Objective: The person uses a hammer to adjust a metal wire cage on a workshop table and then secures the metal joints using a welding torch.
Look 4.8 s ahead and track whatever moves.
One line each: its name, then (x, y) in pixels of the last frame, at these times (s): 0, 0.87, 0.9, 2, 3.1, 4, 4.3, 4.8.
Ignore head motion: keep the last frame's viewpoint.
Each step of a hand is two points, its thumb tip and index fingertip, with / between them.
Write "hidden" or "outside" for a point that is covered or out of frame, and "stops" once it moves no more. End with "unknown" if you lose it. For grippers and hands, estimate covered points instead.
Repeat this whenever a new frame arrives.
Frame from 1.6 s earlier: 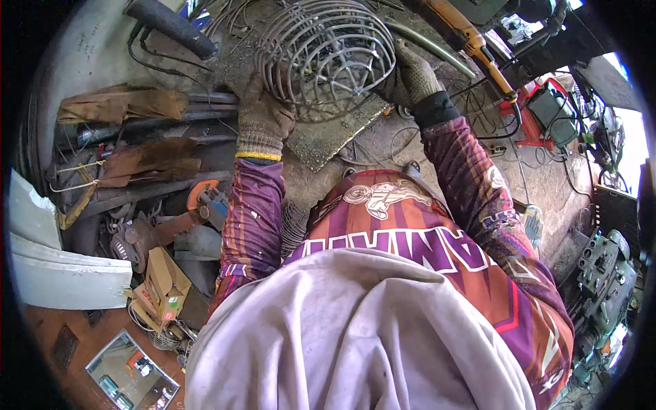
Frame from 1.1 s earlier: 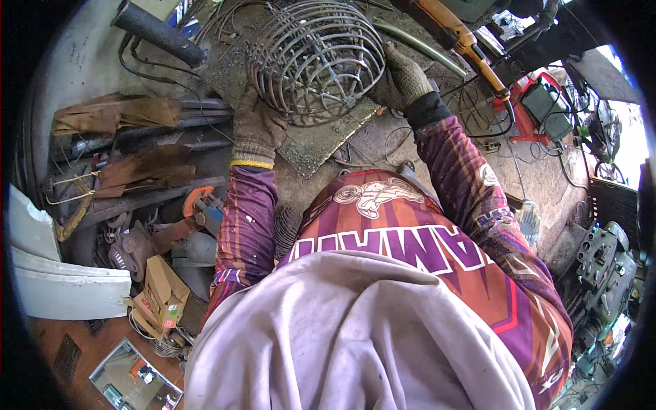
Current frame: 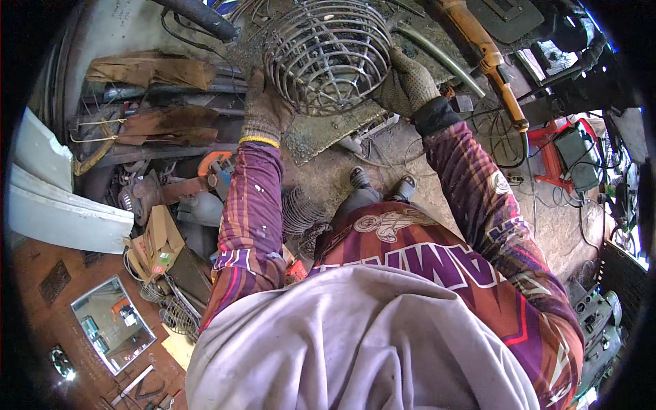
domed metal wire cage: (327, 55) (345, 52) (345, 51) (332, 21) (325, 30) (325, 33) (318, 17) (313, 7)
left hand: (253, 73)/(268, 63) (279, 65)/(294, 55) (279, 65)/(294, 55) (256, 42)/(271, 33) (305, 95)/(296, 82) outside outside outside
right hand: (393, 46)/(370, 42) (426, 55)/(394, 45) (424, 55)/(394, 45) (400, 25)/(390, 26) (381, 59)/(385, 54) (380, 61)/(381, 53) (381, 60)/(386, 53) (384, 58)/(387, 51)

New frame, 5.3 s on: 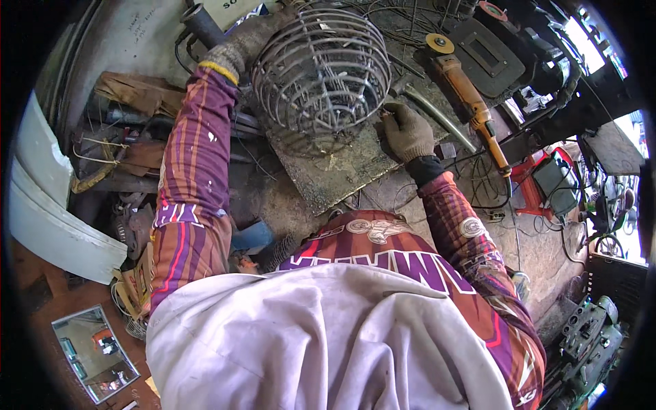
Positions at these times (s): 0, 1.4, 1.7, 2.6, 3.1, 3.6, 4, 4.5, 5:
domed metal wire cage: (321, 72) (320, 97) (324, 104) (323, 107) (308, 110) (306, 109) (285, 89) (313, 120) (322, 119)
left hand: (278, 26)/(286, 20) (246, 100)/(250, 85) (242, 93)/(254, 83) (332, 144)/(353, 149) (333, 149)/(336, 158) (336, 144)/(327, 153) (269, 120)/(282, 124) (261, 78)/(271, 78) (281, 78)/(285, 74)

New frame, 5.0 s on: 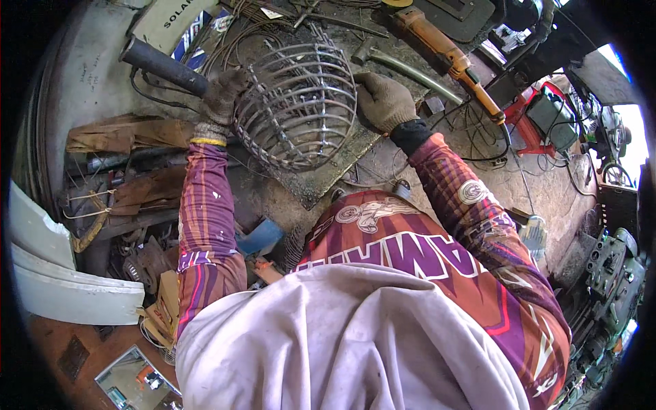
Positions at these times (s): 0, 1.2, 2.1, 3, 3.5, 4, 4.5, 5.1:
domed metal wire cage: (295, 107) (312, 101) (306, 107) (298, 67) (294, 65) (291, 65) (289, 57) (293, 59)
left hand: (241, 77)/(245, 72) (282, 109)/(249, 100) (338, 152)/(289, 116) (295, 127)/(257, 71) (260, 90)/(253, 47) (238, 86)/(226, 69) (242, 81)/(236, 67) (270, 146)/(265, 138)
right hand: (357, 89)/(357, 79) (366, 88)/(366, 69) (384, 108)/(385, 85) (348, 31)/(348, 28) (352, 47)/(353, 44) (348, 59)/(345, 52) (342, 43)/(345, 33) (436, 117)/(430, 111)

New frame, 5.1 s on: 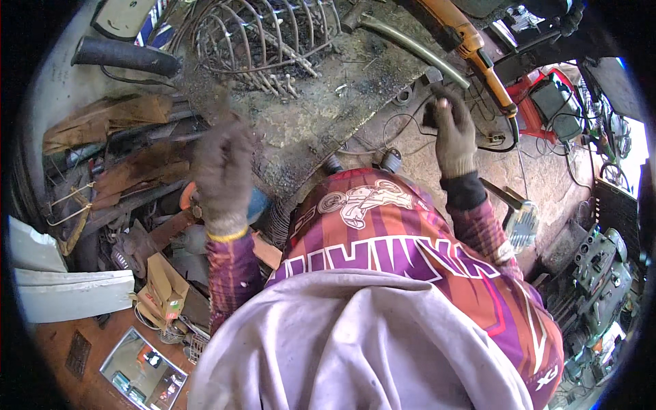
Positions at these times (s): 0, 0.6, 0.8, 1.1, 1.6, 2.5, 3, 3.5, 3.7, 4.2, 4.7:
short thin welding rod: hidden hidden hidden hidden hidden hidden outside (398, 77) (361, 70) (458, 49) (422, 70)
black welding electrode holder: (572, 18) (572, 18) (572, 18) (572, 18) (572, 18) (572, 18) (572, 18) (572, 18) (572, 18) (560, 12) (585, 35)
left hand: (237, 135)/(233, 125) (517, 235)/(534, 211) (538, 245)/(557, 226) (559, 242)/(578, 226) (516, 166)/(532, 147) (333, 138)/(331, 128) (334, 132)/(329, 113) (382, 106)/(376, 108) (366, 107)/(367, 113) (466, 110)/(461, 107) (425, 122)/(424, 122)
right hand: (437, 99)/(430, 90) (418, 115)/(415, 109) (418, 132)/(416, 125) (424, 137)/(422, 132) (417, 110)/(412, 103) outside outside (428, 75)/(425, 57) (559, 50)/(558, 46) (554, 21)/(539, 11) (578, 32)/(571, 27)

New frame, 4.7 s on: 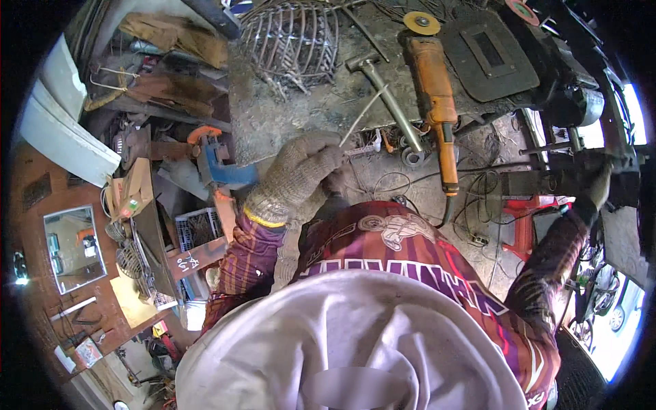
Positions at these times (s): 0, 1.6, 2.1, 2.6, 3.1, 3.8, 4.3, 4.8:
domed metal wire cage: (290, 41) (298, 36) (291, 82) (280, 77) (253, 116) stops
short thin welding rod: (362, 115) hidden (235, 52) (224, 49) (227, 114) (284, 133) stops
black welding electrode holder: (605, 164) (461, 260) (415, 259) (422, 267) (418, 284) (349, 273) (326, 258) (324, 250)
left hand: (339, 152)/(347, 156) (235, 26)/(246, 28) (235, 67)/(248, 70) (225, 68)/(221, 69) (229, 138)/(226, 130) (261, 158)/(263, 147) stops
right hand: (601, 162)/(597, 156) (471, 269)/(472, 250) (430, 264)/(441, 253) (435, 267)/(439, 252) (421, 273)/(436, 251) (381, 288)/(400, 265) (349, 286)/(377, 268) (344, 278)/(375, 263)

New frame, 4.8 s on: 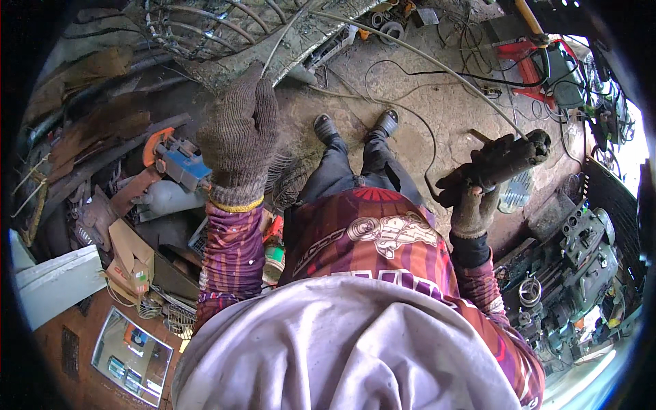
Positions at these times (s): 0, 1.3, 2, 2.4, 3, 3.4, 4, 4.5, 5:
short thin welding rod: (282, 38) (290, 31) (289, 31) (290, 30) (295, 23) stops
black welding electrode holder: (500, 165) (501, 155) (502, 161) (504, 168) (532, 174) (527, 174) (515, 165) stops
right hand: (477, 190)/(476, 152) (476, 181)/(478, 143) (472, 185)/(479, 146) (468, 188)/(483, 150) (504, 187)/(515, 158) (497, 193)/(509, 160) (483, 190)/(493, 151) stops

